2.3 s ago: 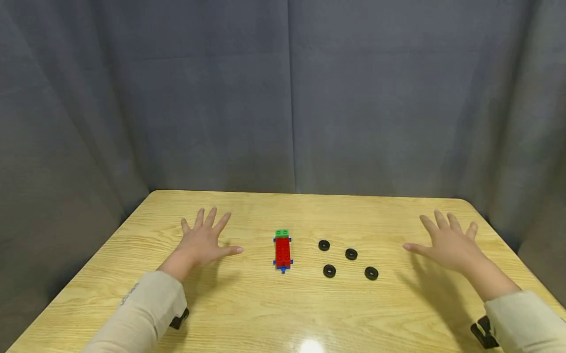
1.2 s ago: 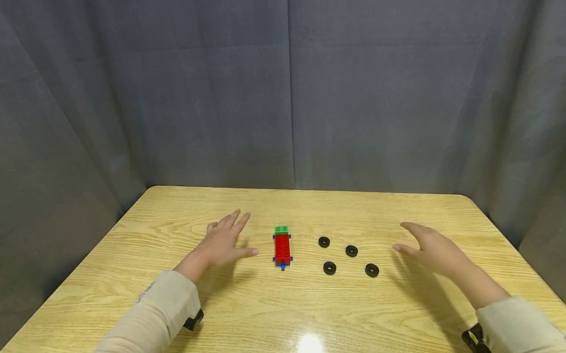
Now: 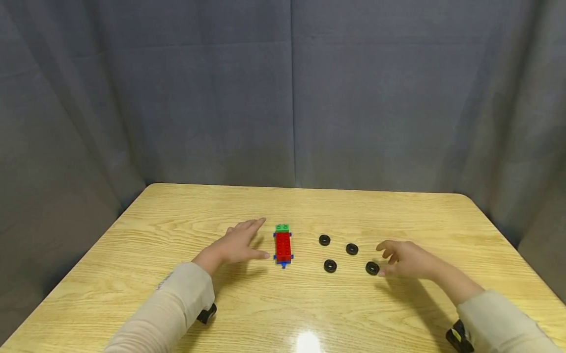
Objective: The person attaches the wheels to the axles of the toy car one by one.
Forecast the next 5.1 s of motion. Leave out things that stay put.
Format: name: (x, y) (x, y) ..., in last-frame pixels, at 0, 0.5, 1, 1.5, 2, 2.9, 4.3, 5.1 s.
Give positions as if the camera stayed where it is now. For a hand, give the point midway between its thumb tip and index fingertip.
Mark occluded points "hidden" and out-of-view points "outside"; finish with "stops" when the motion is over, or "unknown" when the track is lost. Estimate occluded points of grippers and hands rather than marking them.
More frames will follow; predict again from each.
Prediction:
black toy wheel: (372, 268) (372, 268) (372, 268) (372, 268) (371, 268) (372, 266) (359, 253) (348, 257)
right hand: (372, 257) (369, 260) (367, 262) (366, 265) (365, 266) (366, 263) (355, 251) (343, 255)

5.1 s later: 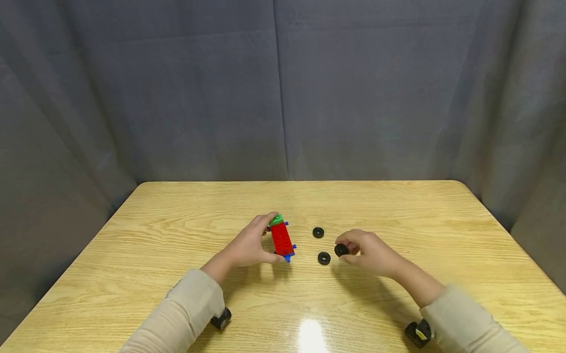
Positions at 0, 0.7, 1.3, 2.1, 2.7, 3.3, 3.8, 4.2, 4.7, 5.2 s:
red, green and blue toy car: (281, 237) (284, 239) (287, 239) (289, 238) (291, 240) stops
black toy wheel: (341, 250) (337, 248) (327, 247) (322, 249) (318, 249) (314, 250) (311, 251) stops
left hand: (284, 232) (286, 233) (287, 232) (290, 231) (292, 233) stops
right hand: (337, 248) (332, 246) (322, 246) (318, 246) (314, 246) (310, 247) stops

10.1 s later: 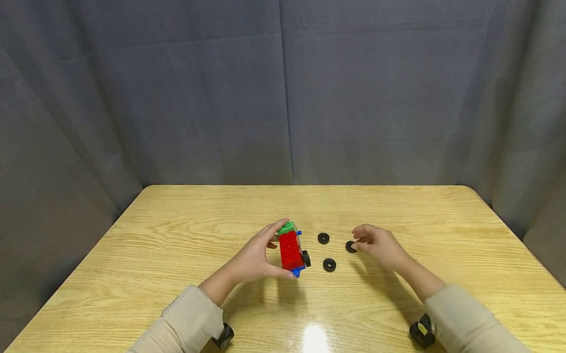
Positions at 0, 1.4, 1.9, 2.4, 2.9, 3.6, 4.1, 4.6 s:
black toy wheel: (351, 246) (351, 246) (353, 247) (351, 246) (349, 243) (344, 244) (339, 243) (332, 243)
right hand: (350, 235) (346, 242) (347, 244) (345, 243) (343, 240) (338, 242) (333, 241) (327, 241)

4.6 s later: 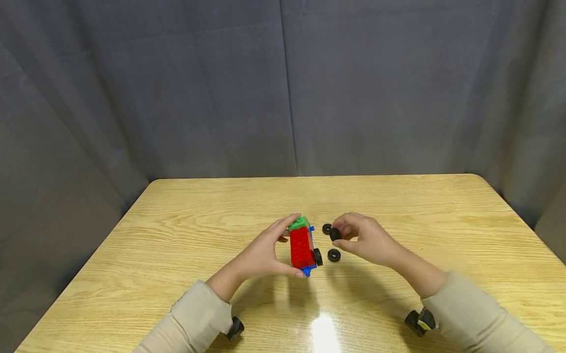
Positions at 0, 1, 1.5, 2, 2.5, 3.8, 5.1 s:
red, green and blue toy car: (302, 246) (305, 249) (305, 251) (306, 251) (306, 252) (310, 250) (313, 253)
black toy wheel: (317, 257) (321, 261) (321, 263) (322, 264) (322, 266) (325, 263) (329, 267)
black toy wheel: (335, 234) (326, 231) (323, 232) (321, 233) (322, 235) (325, 229) (326, 231)
left hand: (304, 239) (307, 242) (307, 243) (308, 244) (308, 245) (311, 243) (316, 246)
right hand: (331, 233) (323, 231) (320, 230) (319, 230) (319, 231) (322, 228) (324, 229)

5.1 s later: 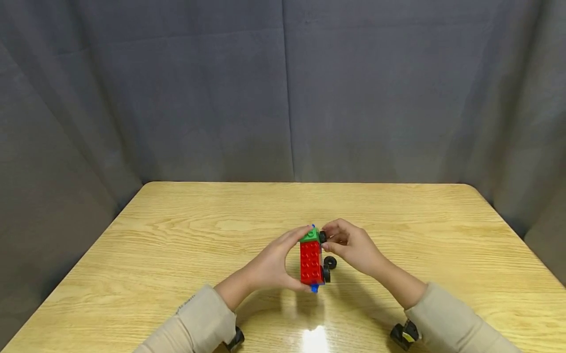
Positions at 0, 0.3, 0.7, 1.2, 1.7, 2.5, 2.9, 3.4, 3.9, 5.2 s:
red, green and blue toy car: (310, 259) (312, 256) (309, 254) (308, 253) (306, 248) (307, 251) (307, 253) (309, 256) (309, 259) (308, 262)
black toy wheel: (326, 274) (328, 271) (326, 267) (324, 266) (322, 256) (323, 260) (324, 261) (326, 262) (328, 260) (324, 249)
black toy wheel: (323, 237) (322, 234) (319, 233) (317, 231) (313, 226) (313, 231) (311, 232) (309, 234) (304, 237) (290, 248)
left hand: (313, 252) (314, 249) (312, 247) (311, 246) (308, 242) (306, 242) (302, 231) (298, 229) (294, 232) (295, 251)
right hand: (321, 235) (322, 234) (320, 240) (316, 246) (311, 246) (312, 249) (313, 251) (315, 254) (317, 254) (323, 245)

